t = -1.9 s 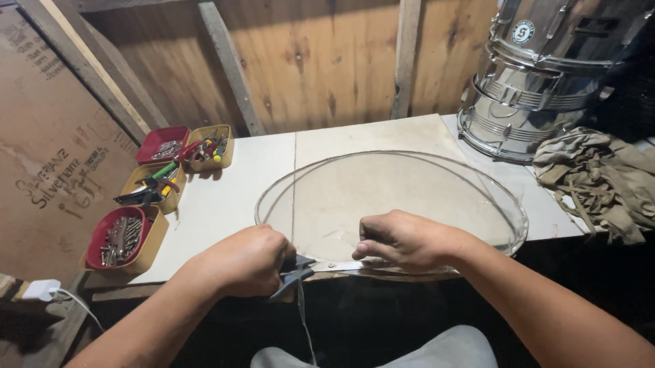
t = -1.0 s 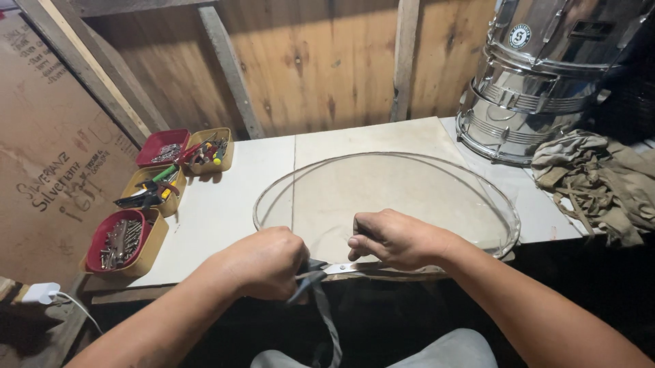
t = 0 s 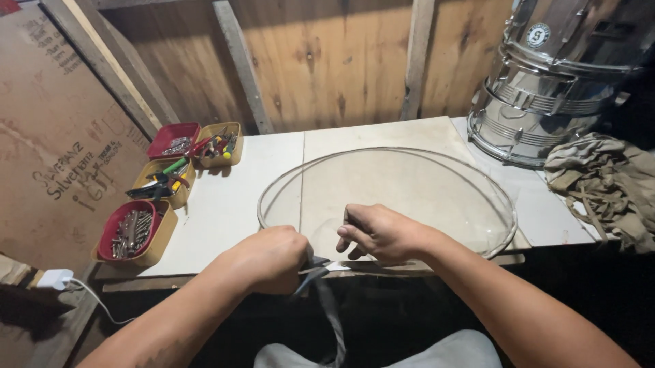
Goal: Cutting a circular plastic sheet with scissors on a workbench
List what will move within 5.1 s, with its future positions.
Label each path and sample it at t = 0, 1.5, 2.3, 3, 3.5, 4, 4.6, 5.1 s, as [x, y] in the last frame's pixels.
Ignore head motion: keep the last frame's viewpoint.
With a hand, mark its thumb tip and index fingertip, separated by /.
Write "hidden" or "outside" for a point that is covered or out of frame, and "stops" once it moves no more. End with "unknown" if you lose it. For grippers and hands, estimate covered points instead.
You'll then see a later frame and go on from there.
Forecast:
dark-handled scissors: [336, 266] [325, 261] [319, 265] [337, 296] [341, 313] [337, 309] [353, 278] [367, 271]
round clear plastic sheet with rim: [387, 209] [369, 208] [367, 204] [367, 224] [365, 233] [374, 229] [410, 192] [422, 196]
left hand: [293, 272]/[290, 269] [279, 272]/[278, 269] [278, 289]/[279, 280] [302, 310]/[299, 309] [298, 330]/[301, 325] [295, 329]/[298, 324] [336, 315]/[329, 293] [338, 315]/[322, 293]
right hand: [339, 231]/[345, 240] [331, 247]/[337, 250] [334, 273]/[335, 243] [502, 286]/[503, 278] unknown

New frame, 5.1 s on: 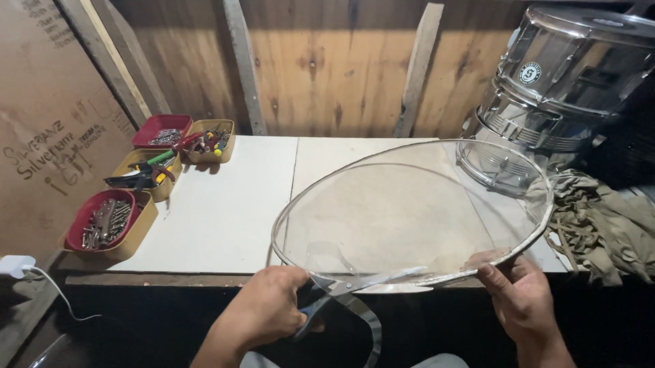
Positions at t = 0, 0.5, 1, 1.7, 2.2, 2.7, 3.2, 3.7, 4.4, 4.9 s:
dark-handled scissors: [353, 285] [350, 274] [352, 283] [337, 270] [337, 268] [335, 266] [325, 259] [323, 261] [329, 264] [326, 253]
round clear plastic sheet with rim: [412, 215] [407, 216] [400, 231] [395, 227] [394, 224] [389, 221] [382, 215] [375, 218] [371, 218] [373, 211]
left hand: [321, 329]/[306, 305] [318, 310]/[304, 289] [313, 318]/[298, 289] [303, 304]/[289, 273] [296, 290]/[291, 273] [293, 284]/[289, 272] [290, 290]/[283, 274] [293, 291]/[283, 268] [290, 272]/[288, 262] [292, 276]/[285, 261]
right hand: [482, 267]/[475, 265] [481, 263]/[473, 274] [371, 288]/[370, 261] [347, 263]/[355, 266] [351, 255]/[361, 259] [343, 238]/[347, 245] [330, 256]/[331, 248] [333, 244]/[333, 252] [330, 241]/[330, 251] [333, 237]/[336, 240]

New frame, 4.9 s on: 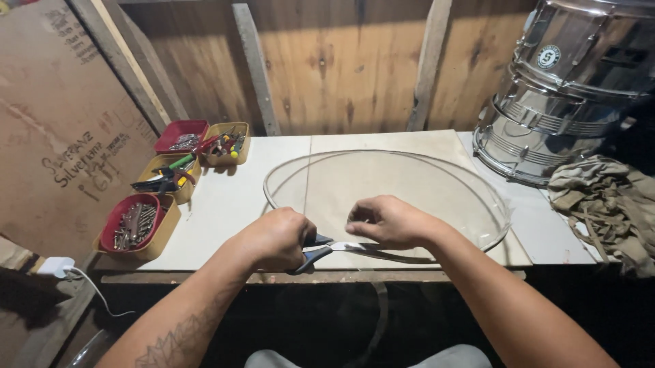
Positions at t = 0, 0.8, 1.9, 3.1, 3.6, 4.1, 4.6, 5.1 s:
dark-handled scissors: [342, 246] [355, 241] [358, 239] [357, 246] [359, 243] [368, 279] [363, 301] [385, 291]
round clear plastic sheet with rim: [387, 204] [389, 203] [390, 202] [390, 207] [387, 202] [393, 204] [393, 216] [480, 160]
left hand: [310, 270]/[302, 255] [320, 262]/[314, 248] [312, 257]/[311, 247] [321, 257]/[313, 250] [317, 251]/[320, 247] [328, 302]/[327, 299] [320, 327]/[321, 319] [389, 322]/[387, 304]
right hand: [349, 231]/[351, 233] [361, 232]/[363, 238] [369, 229]/[372, 235] [364, 234]/[368, 241] [365, 225]/[364, 232] [505, 249]/[496, 258] [474, 257]/[474, 266] [541, 160]/[529, 160]

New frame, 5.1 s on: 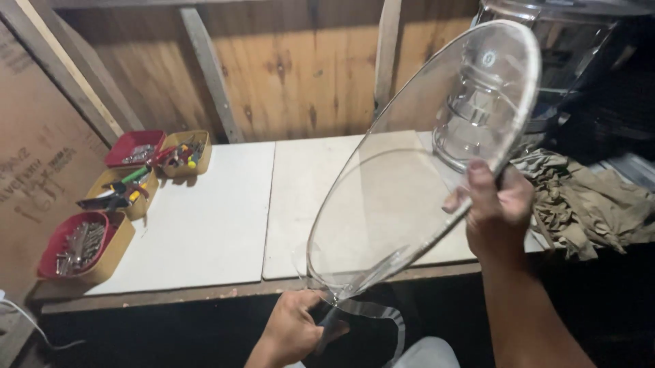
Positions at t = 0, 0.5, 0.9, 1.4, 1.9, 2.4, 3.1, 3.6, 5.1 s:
dark-handled scissors: [344, 296] [348, 284] [351, 282] [347, 277] [343, 273] [341, 269] [332, 266] [332, 271] [302, 266]
round clear plastic sheet with rim: [423, 162] [404, 147] [402, 144] [392, 141] [386, 140] [381, 142] [386, 152] [390, 173] [366, 210]
left hand: [349, 328]/[346, 309] [358, 323]/[354, 301] [355, 323]/[353, 301] [346, 322]/[331, 313] [308, 308]/[309, 312] [327, 309]/[324, 310] [323, 319]/[316, 306] [282, 311]/[303, 293] [254, 297]/[256, 286]
right hand: [475, 159]/[467, 160] [454, 138]/[454, 159] [451, 140]/[452, 165] [434, 144]/[444, 172] [428, 143]/[424, 159] [420, 152]/[421, 177] [427, 168]/[420, 199] [432, 217]/[423, 231] [409, 259]/[416, 257]

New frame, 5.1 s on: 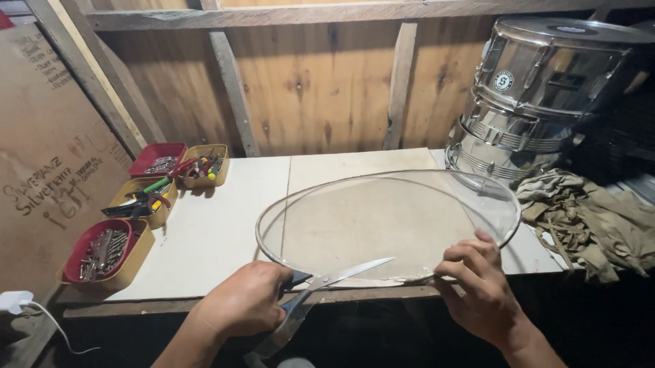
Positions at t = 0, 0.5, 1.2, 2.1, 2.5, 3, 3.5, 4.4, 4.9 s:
dark-handled scissors: [323, 281] [327, 293] [326, 292] [326, 285] [326, 284] [294, 291] [302, 289] [315, 281] [313, 279]
round clear plastic sheet with rim: [388, 227] [392, 236] [392, 233] [384, 227] [376, 227] [364, 228] [379, 235] [378, 228] [369, 227]
left hand: [276, 310]/[278, 300] [275, 324]/[275, 311] [261, 317]/[266, 309] [266, 310]/[268, 305] [266, 308]/[268, 302] [248, 320]/[245, 318] [247, 321]/[241, 315] [251, 310]/[253, 301] [251, 310]/[254, 301]
right hand: [432, 277]/[439, 275] [451, 286]/[455, 278] [469, 275]/[469, 265] [450, 271]/[451, 256] [423, 274]/[427, 252] [430, 275]/[442, 220] [432, 282]/[460, 231] [413, 278]/[438, 230] [401, 275]/[418, 228]

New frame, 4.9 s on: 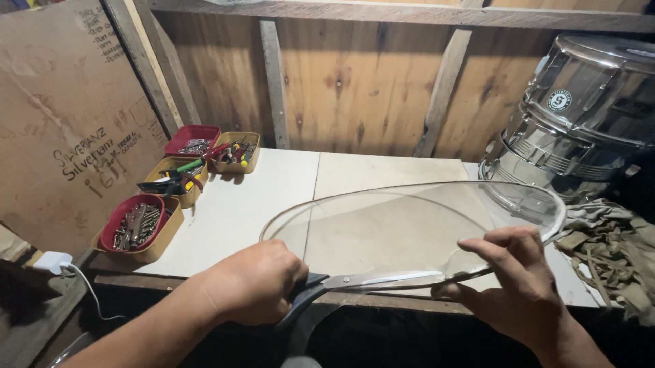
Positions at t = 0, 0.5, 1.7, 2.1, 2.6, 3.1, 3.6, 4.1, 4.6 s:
dark-handled scissors: [345, 280] [311, 287] [331, 283] [339, 283] [345, 278] [339, 275] [328, 279] [327, 279] [321, 282]
round clear plastic sheet with rim: [411, 235] [398, 233] [402, 234] [409, 234] [412, 233] [416, 231] stops
left hand: [280, 303]/[283, 294] [261, 313]/[258, 313] [268, 304]/[271, 298] [280, 307]/[283, 296] [285, 305]/[287, 296] [289, 305]/[293, 288] [286, 303]/[281, 295] [272, 302]/[275, 297] [265, 304]/[268, 298]
right hand: [440, 290]/[466, 243] [462, 290]/[477, 225] [431, 286]/[453, 256] [428, 285]/[447, 254] [426, 279]/[447, 248] [428, 276]/[446, 247] [429, 280]/[450, 248] [432, 281]/[451, 249] [435, 281]/[452, 249]

